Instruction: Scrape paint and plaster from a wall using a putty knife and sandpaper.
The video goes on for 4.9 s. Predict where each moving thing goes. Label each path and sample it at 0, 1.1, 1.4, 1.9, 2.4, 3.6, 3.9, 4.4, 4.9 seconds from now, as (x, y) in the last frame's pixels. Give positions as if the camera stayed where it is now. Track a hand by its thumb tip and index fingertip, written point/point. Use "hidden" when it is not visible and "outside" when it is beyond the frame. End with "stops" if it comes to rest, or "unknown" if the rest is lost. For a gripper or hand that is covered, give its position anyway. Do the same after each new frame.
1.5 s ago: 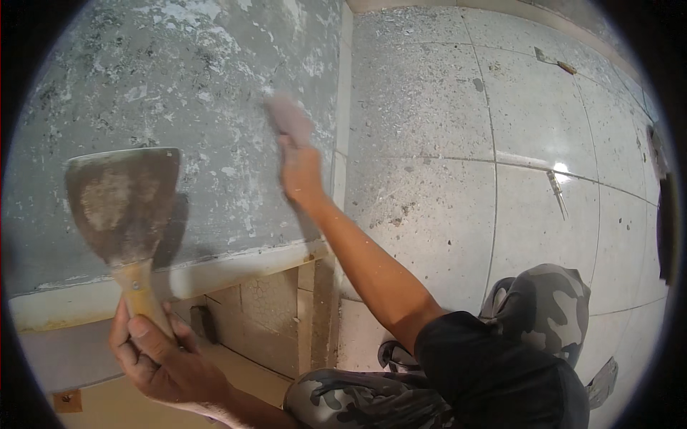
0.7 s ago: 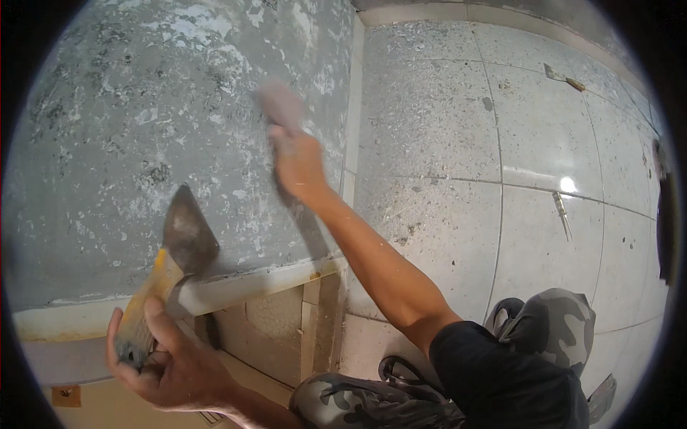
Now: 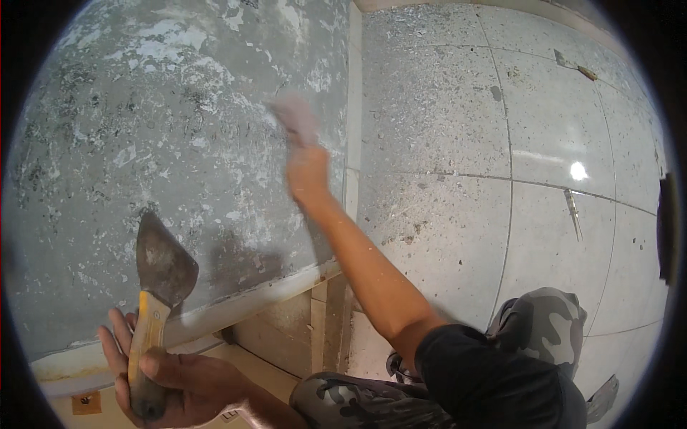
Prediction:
wide putty knife with yellow handle: (159, 297) (183, 299) (165, 317) (179, 315) (179, 307) (178, 327) (178, 329) (172, 347) (168, 349)
folded sandpaper: (295, 120) (356, 121) (304, 106) (362, 127) (272, 83) (325, 120) (328, 131) (335, 128) (343, 138)
left hand: (140, 373)/(123, 362) (170, 372)/(143, 361) (156, 387)/(131, 383) (168, 383)/(143, 373) (166, 376)/(144, 370) (165, 382)/(146, 382) (167, 386)/(149, 383) (172, 397)/(149, 394) (176, 392)/(157, 392)
right hand: (297, 136)/(287, 117) (337, 120)/(335, 126) (304, 121)/(299, 119) (341, 129)/(340, 135) (273, 113)/(269, 102) (305, 143)/(306, 137) (304, 155)/(297, 134) (310, 139)/(308, 146) (328, 149)/(331, 142)

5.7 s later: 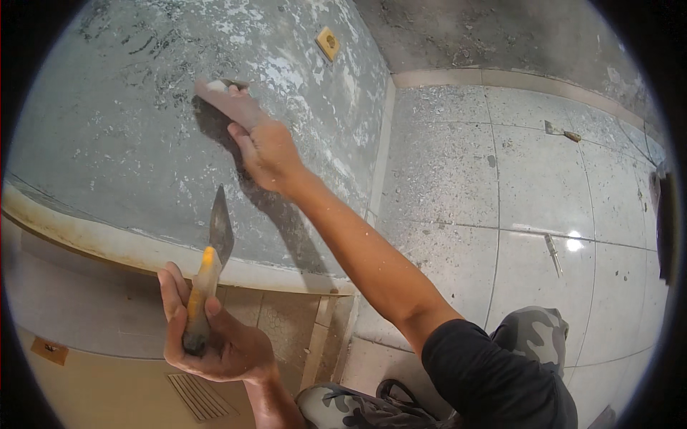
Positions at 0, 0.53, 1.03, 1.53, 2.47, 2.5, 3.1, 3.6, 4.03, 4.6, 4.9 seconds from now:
wide putty knife with yellow handle: (213, 264) (210, 268) (204, 260) (238, 263) (128, 280) (126, 279) (122, 282) (112, 293) (126, 276) (125, 275) (114, 282)
folded sandpaper: (230, 103) (248, 113) (286, 129) (298, 128) (293, 125) (304, 122) (276, 176) (204, 215) (197, 198) (253, 242) (173, 227)
left hand: (200, 305)/(177, 305) (197, 313)/(172, 316) (191, 306)/(169, 319) (225, 295)/(200, 303) (139, 341)/(140, 332) (137, 341)/(138, 330) (136, 333)/(136, 322) (130, 347)/(133, 335) (140, 331)/(140, 321) (138, 330)/(140, 323) (132, 335)/(135, 333)
right hand: (250, 125)/(246, 107) (271, 134)/(260, 108) (295, 139)/(284, 121) (299, 150)/(296, 138) (285, 142)/(270, 120) (289, 146)/(274, 123) (277, 193)/(273, 173) (226, 232)/(197, 196) (230, 224)/(193, 192) (259, 252)/(230, 219) (210, 251)/(161, 220)

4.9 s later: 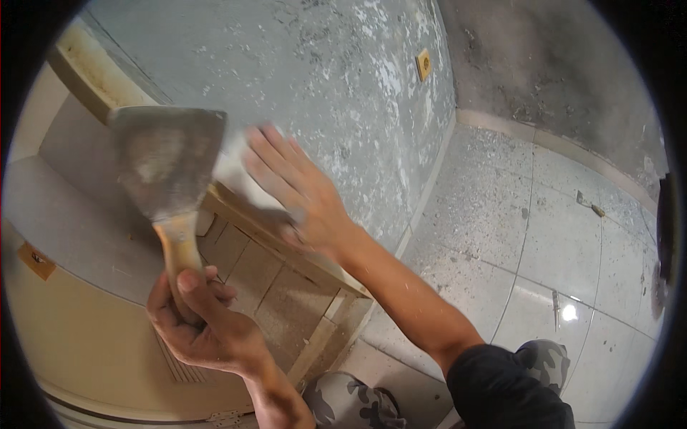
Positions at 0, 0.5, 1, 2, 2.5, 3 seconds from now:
wide putty knife with yellow handle: (173, 203) (177, 213) (212, 188) (311, 98) (358, 104) (348, 110)
folded sandpaper: (255, 172) (289, 137) (340, 68) (395, 73) (393, 62) (386, 98)
left hand: (177, 270)/(173, 270) (182, 280)/(177, 281) (212, 245)/(206, 248) (318, 130)/(297, 140) (365, 126)/(347, 138) (358, 137)/(344, 139)
right hand: (279, 210)/(253, 158) (305, 154)/(296, 118) (337, 81)/(344, 54) (387, 80)/(389, 59) (391, 76)/(392, 56) (385, 106)/(392, 81)

